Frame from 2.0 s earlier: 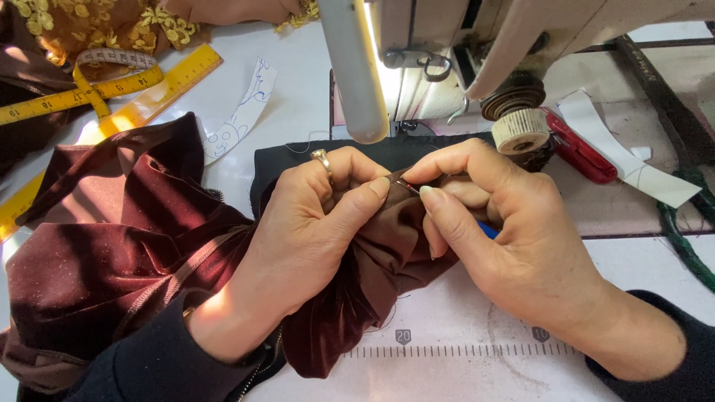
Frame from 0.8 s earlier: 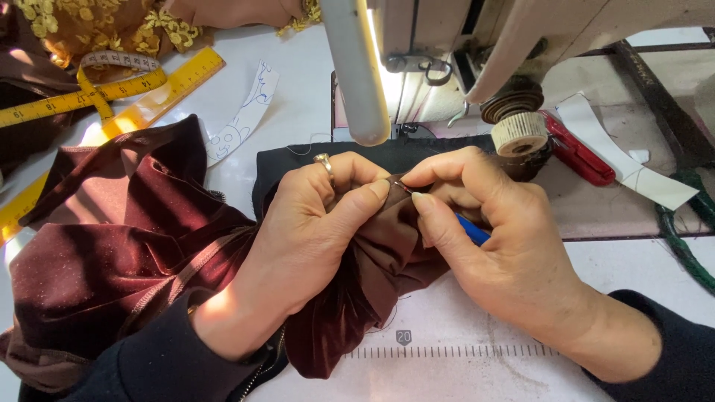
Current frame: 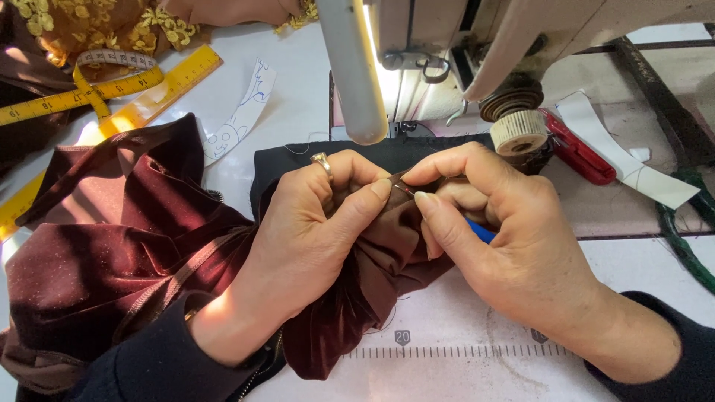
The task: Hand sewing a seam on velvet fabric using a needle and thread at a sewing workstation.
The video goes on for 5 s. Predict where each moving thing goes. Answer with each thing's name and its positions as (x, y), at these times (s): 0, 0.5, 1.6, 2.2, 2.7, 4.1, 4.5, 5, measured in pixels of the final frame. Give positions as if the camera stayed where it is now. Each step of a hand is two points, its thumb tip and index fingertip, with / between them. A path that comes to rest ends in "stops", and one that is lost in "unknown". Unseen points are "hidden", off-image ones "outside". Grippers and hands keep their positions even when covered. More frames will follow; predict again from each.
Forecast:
blue-handled seam ripper: (471, 226) (465, 224) (463, 224) (469, 226) (474, 228) (461, 227) (467, 226) (465, 195)
right hand: (425, 200)/(411, 185) (422, 203)/(409, 187) (420, 208)/(411, 187) (436, 187)/(415, 181) (423, 197)/(412, 183) (421, 204)/(411, 188) (423, 200)/(410, 185) (423, 186)/(420, 186)

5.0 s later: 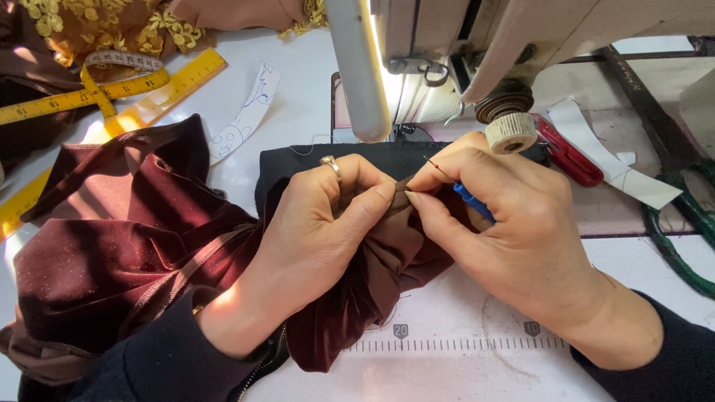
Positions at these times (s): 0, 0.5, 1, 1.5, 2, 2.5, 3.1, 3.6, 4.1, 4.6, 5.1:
blue-handled seam ripper: (463, 193) (455, 197) (460, 192) (488, 177) (454, 159) (488, 215) (471, 216) stops
left hand: (388, 186)/(386, 214) (388, 199)/(390, 221) (389, 196)/(388, 221) (380, 182)/(381, 209) (386, 180)/(390, 193) stops
right hand: (423, 185)/(421, 185) (424, 193)/(423, 202) (435, 200)/(434, 198) (448, 190)/(449, 201) (472, 160)/(423, 176) (435, 183)/(401, 171) (426, 194)/(398, 176) stops

